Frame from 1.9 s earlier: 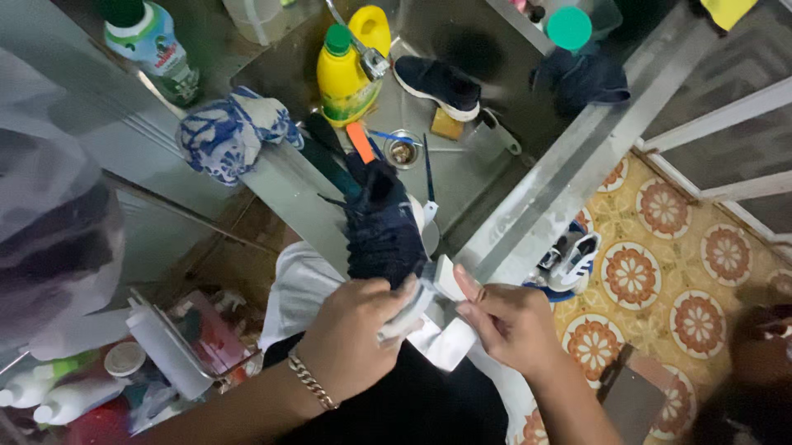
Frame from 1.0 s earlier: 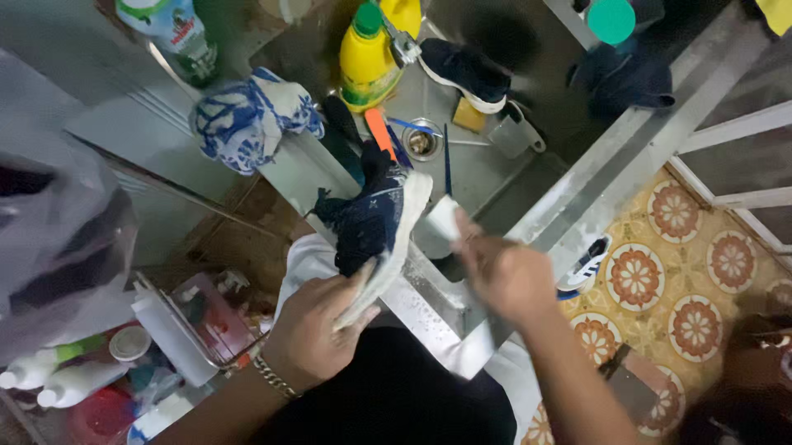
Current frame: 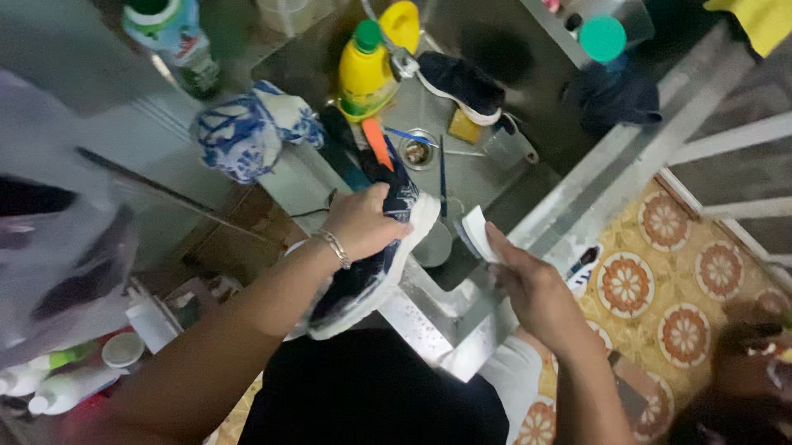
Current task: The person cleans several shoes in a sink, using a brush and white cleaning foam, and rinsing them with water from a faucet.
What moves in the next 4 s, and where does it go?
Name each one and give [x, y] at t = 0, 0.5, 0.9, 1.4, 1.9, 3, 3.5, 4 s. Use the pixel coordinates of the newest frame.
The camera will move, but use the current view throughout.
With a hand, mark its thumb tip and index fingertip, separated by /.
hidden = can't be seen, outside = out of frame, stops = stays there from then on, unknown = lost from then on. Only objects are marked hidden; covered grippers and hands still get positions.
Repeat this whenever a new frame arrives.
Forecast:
navy sneaker with white sole: [371, 262] [421, 287] [418, 284] [418, 283] [418, 283] [433, 289] [445, 255] [444, 247]
white scrub brush: [479, 237] [511, 260] [486, 272] [486, 275] [486, 277] [510, 263] [526, 257] [519, 268]
left hand: [410, 228]/[389, 208] [484, 244]/[461, 238] [476, 240]/[457, 233] [477, 240]/[450, 238] [478, 241]/[451, 240] [494, 273]/[471, 267] [493, 278]/[494, 276] [488, 273]/[484, 276]
right hand: [494, 273]/[491, 229] [507, 285]/[507, 273] [495, 296]/[496, 276] [488, 308]/[493, 280] [487, 320]/[486, 299] [509, 293]/[517, 270] [518, 287]/[532, 259] [520, 293]/[537, 260]

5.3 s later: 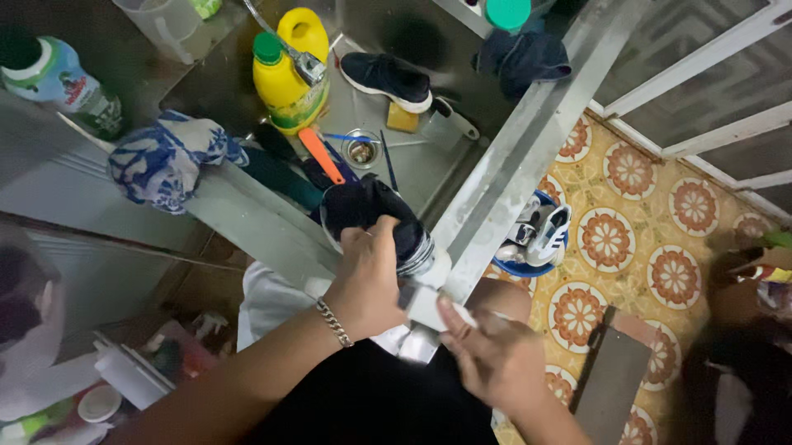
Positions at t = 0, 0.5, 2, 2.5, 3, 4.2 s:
navy sneaker with white sole: [386, 235] [389, 244] [349, 247] [339, 246] [337, 249] [342, 269]
white scrub brush: [431, 309] [446, 293] [383, 287] [367, 307] [361, 319] [424, 276]
left hand: [411, 303]/[398, 220] [422, 299]/[380, 202] [354, 319]/[318, 272] [352, 316]/[306, 263] [349, 320]/[300, 259] [343, 343]/[331, 288]
right hand: [460, 327]/[452, 302] [466, 312]/[469, 286] [398, 317]/[390, 303] [394, 324]/[383, 300] [387, 335]/[378, 304] [427, 300]/[428, 274]

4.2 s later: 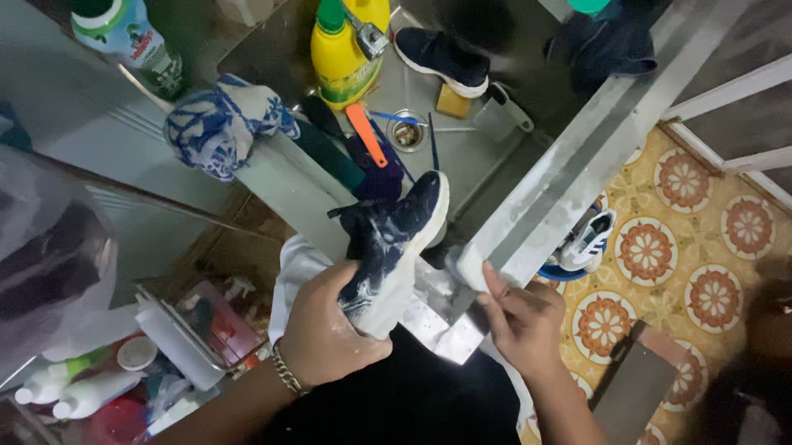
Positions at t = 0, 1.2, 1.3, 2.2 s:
navy sneaker with white sole: [391, 253] [388, 271] [384, 275] [375, 288]
white scrub brush: [471, 268] [437, 275] [416, 297] [437, 279]
left hand: [386, 331]/[378, 272] [365, 352]/[360, 288] [361, 357]/[352, 283] [352, 378]/[337, 294]
right hand: [472, 294]/[476, 267] [452, 297]/[451, 265] [442, 319]/[436, 283] [456, 302]/[451, 271]

